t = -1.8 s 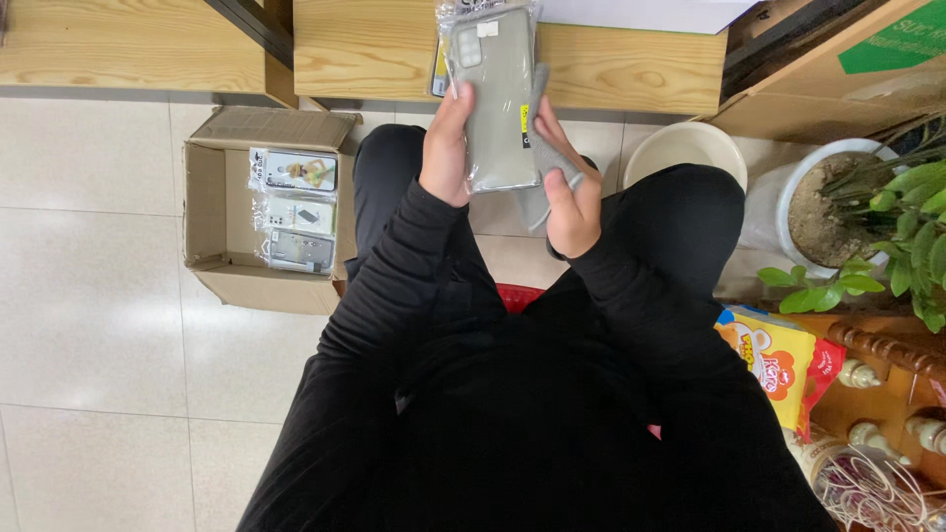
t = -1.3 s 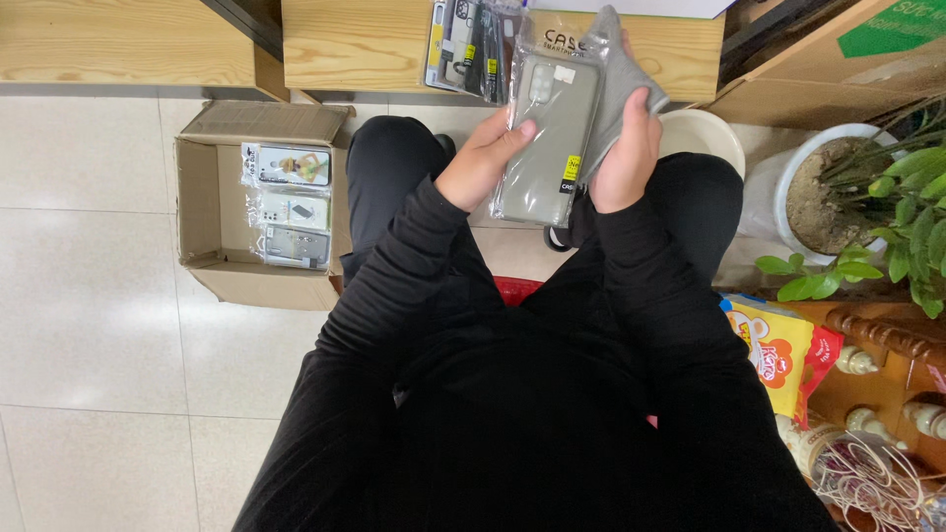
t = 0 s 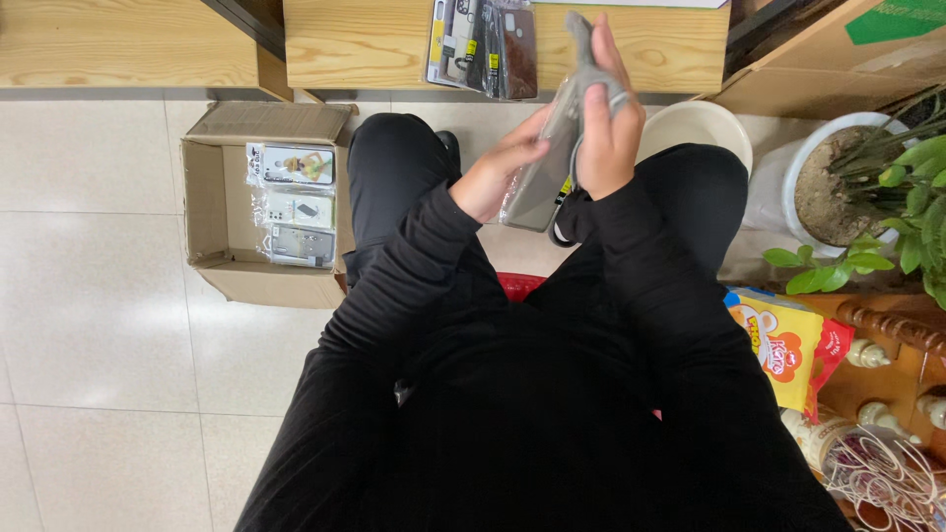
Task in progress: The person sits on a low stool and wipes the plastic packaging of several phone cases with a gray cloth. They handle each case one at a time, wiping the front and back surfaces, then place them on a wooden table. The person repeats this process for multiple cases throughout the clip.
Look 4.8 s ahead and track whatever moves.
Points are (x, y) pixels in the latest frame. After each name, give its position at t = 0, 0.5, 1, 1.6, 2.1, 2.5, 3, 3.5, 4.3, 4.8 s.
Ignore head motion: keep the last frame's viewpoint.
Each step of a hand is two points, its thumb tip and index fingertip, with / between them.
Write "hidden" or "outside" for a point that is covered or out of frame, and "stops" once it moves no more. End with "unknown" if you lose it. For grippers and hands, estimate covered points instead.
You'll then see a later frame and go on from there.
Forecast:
gray phone case in clear plastic packaging: (550, 151) (491, 87) (445, 79) (520, 143) (464, 101) (422, 89) (475, 68) (536, 123) (528, 171) (532, 157)
gray cloth: (593, 74) (500, 137) (462, 182) (537, 104) (518, 169) (478, 170) (519, 158) (573, 121) (567, 82) (579, 100)
left hand: (549, 146)/(575, 101) (469, 84)/(509, 71) (425, 56)/(446, 56) (519, 106)/(516, 73) (429, 65)/(422, 37) (390, 63)/(357, 42) (497, 87)/(451, 46) (546, 122)/(526, 74) (543, 149)/(559, 132) (534, 167)/(565, 148)
right hand: (597, 91)/(597, 41) (516, 197)/(490, 144) (482, 253)/(446, 207) (555, 145)/(537, 90) (553, 171)/(508, 143) (492, 213)/(468, 175) (533, 175)/(512, 129) (591, 139)/(570, 85) (550, 140)/(546, 88) (545, 155)/(532, 111)

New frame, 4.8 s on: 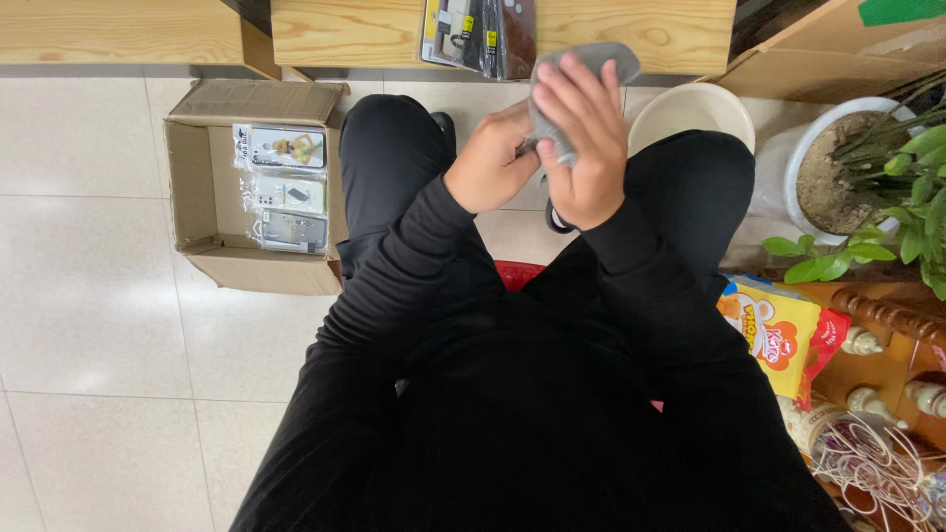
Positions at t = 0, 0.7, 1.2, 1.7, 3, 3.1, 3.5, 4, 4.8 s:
gray phone case in clear plastic packaging: (531, 145) (528, 145) (522, 179) (528, 172) (536, 167) (531, 158) (515, 179) (528, 170) (509, 188)
gray cloth: (582, 86) (636, 87) (551, 84) (560, 79) (588, 80) (595, 82) (541, 72) (571, 81) (535, 80)
left hand: (532, 155)/(565, 136) (526, 155)/(560, 82) (537, 169)/(550, 124) (532, 172)/(554, 104) (530, 179)/(565, 78) (527, 165)/(557, 66) (531, 151)/(556, 79) (525, 168)/(564, 90) (532, 160)/(547, 112)
right hand: (545, 144)/(532, 96) (670, 86)/(651, 90) (543, 162)/(521, 114) (571, 145)/(550, 101) (603, 87)/(588, 60) (618, 80)/(588, 79) (535, 135)/(531, 85) (589, 89)/(577, 72) (529, 153)/(514, 98)

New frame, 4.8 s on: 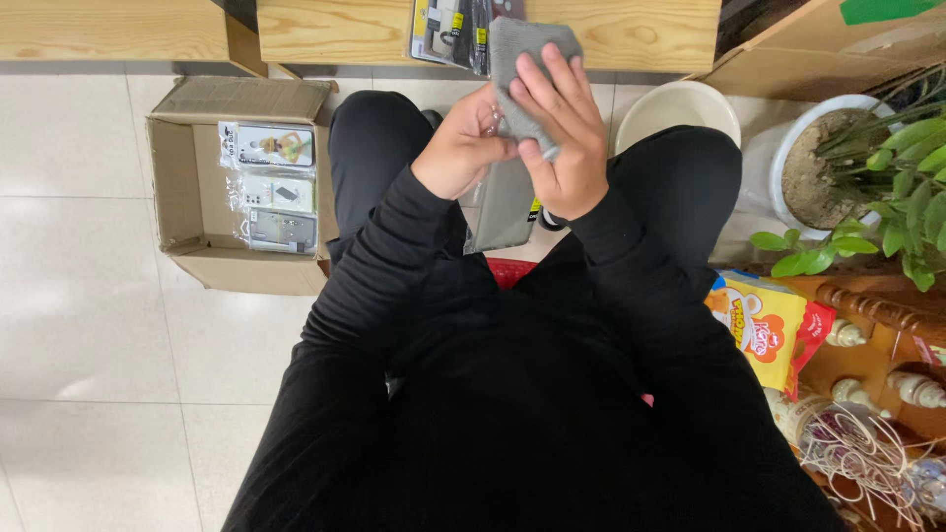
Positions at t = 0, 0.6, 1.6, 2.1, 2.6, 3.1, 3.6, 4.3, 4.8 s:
gray phone case in clear plastic packaging: (503, 183) (507, 179) (525, 164) (509, 125) (471, 82) (455, 45) (508, 132) (432, 4) outside
gray cloth: (529, 74) (542, 79) (560, 79) (593, 77) (529, 105) (528, 141) (552, 4) (491, 89) (581, 30)
left hand: (526, 155)/(540, 107) (516, 159)/(538, 80) (522, 164)/(550, 78) (501, 92)/(499, 37) (439, 52)/(435, 2) (403, 27)/outside (509, 96)/(533, 58) (393, 21)/(459, 2) outside
right hand: (523, 147)/(508, 92) (563, 144)/(533, 105) (563, 97)/(574, 45) (626, 83)/(618, 63) (524, 128)/(529, 79) (547, 108)/(558, 143) (517, 111)/(515, 47) (483, 173)/(463, 147) (655, 3)/outside

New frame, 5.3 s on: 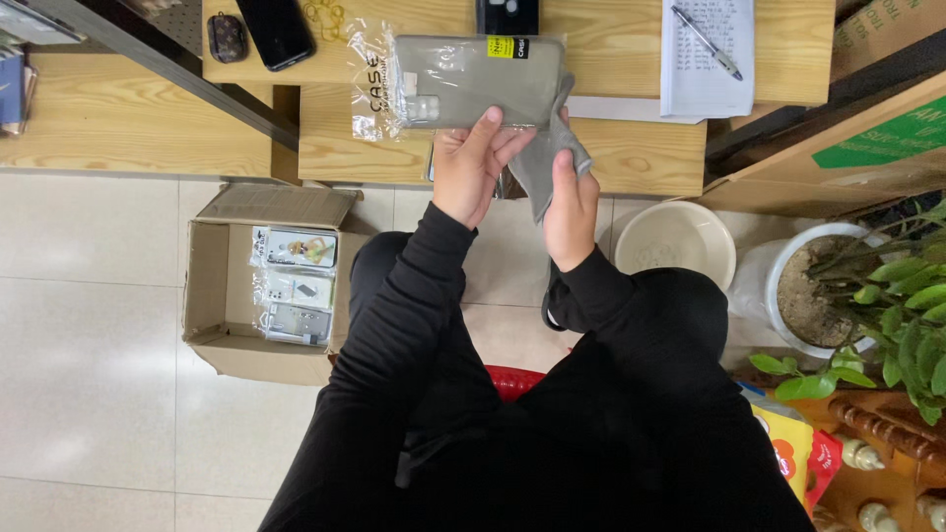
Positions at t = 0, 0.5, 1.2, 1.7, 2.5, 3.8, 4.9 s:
gray phone case in clear plastic packaging: (469, 83) (499, 105) (520, 108) (518, 98) (474, 115) (484, 120) (525, 143)
gray cloth: (550, 151) (600, 131) (584, 120) (514, 150) (535, 168) (578, 174) (612, 154)
left hand: (499, 117)/(487, 154) (529, 145)/(528, 173) (512, 130)/(519, 122) (497, 158)/(530, 132) (475, 142)/(491, 138) (455, 134)/(455, 93) (500, 151)/(500, 89)
right hand: (567, 155)/(565, 116) (606, 135)/(598, 101) (574, 155)/(594, 126) (493, 246)/(470, 184) (521, 244)/(509, 188) (590, 196)/(574, 146) (640, 160)/(618, 125)

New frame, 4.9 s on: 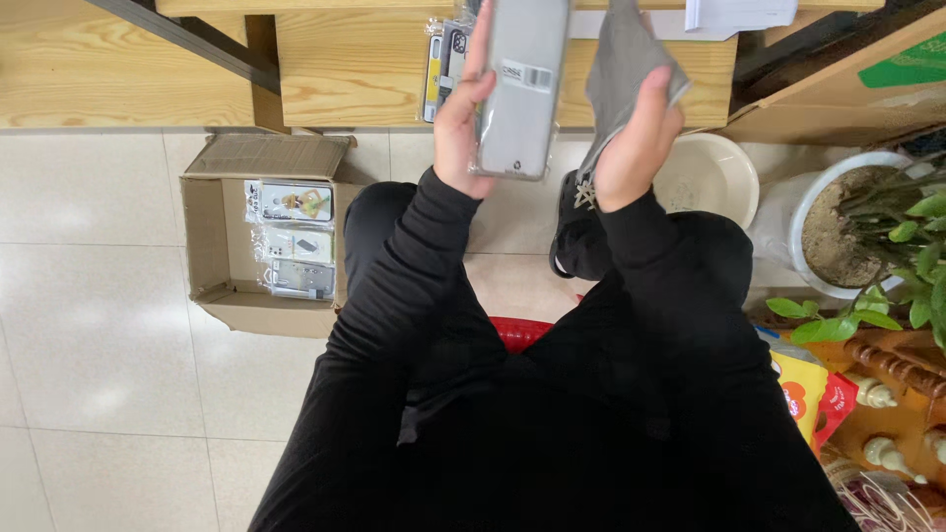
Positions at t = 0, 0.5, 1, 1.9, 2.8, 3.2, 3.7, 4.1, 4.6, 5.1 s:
gray phone case in clear plastic packaging: (523, 74) (526, 41) (577, 144) (467, 16) (493, 42) (495, 50) (485, 36) (490, 43) (454, 32) (522, 62)
gray cloth: (624, 81) (525, 91) (618, 67) (550, 122) (577, 103) (581, 95) (619, 67) (593, 86) (585, 77) (583, 101)
left hand: (494, 84)/(492, 8) (462, 73)/(504, 11) (588, 187)/(599, 79) (477, 70)/(429, 5) (527, 92)/(524, 104) (531, 96)/(536, 114) (527, 88)/(520, 116) (530, 93)/(517, 131) (458, 71)/(455, 37) (527, 94)/(534, 62)
right hand: (657, 87)/(632, 46) (504, 177)/(482, 114) (628, 79)/(622, 13) (622, 87)/(565, 69) (593, 105)/(589, 68) (590, 100)/(588, 55) (662, 67)/(629, 40) (585, 108)/(598, 36) (620, 82)/(584, 49) (600, 93)/(574, 51)

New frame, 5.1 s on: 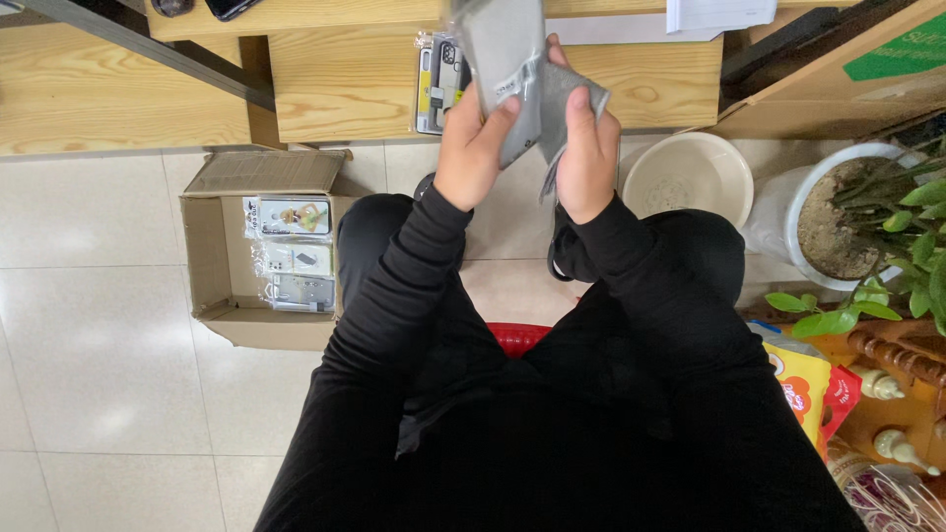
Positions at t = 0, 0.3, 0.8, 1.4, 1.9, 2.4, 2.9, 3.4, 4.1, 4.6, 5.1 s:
gray phone case in clear plastic packaging: (506, 71) (567, 103) (492, 69) (522, 111) (556, 142) (470, 68) (547, 86) (538, 139) (508, 185) (521, 135) (503, 116)
gray cloth: (566, 106) (615, 80) (572, 68) (554, 60) (592, 71) (476, 146) (550, 80) (576, 89) (525, 92) (569, 87) (617, 72)
left hand: (512, 103)/(518, 71) (545, 143)/(547, 134) (467, 76)/(496, 73) (503, 101)/(542, 68) (551, 140)/(572, 89) (414, 62)/(458, 55) (500, 113)/(531, 72) (548, 170)/(561, 88) (529, 131)/(534, 119) (525, 128)/(527, 86) (498, 130)/(504, 40)
right hand: (581, 98)/(555, 58) (644, 61)/(604, 30) (547, 171)/(529, 92) (515, 145)/(512, 76) (615, 70)/(611, 14) (469, 241)/(441, 174) (524, 173)/(515, 91) (601, 171)/(559, 86) (512, 163)/(493, 116) (575, 94)/(562, 60) (675, 74)/(638, 23)

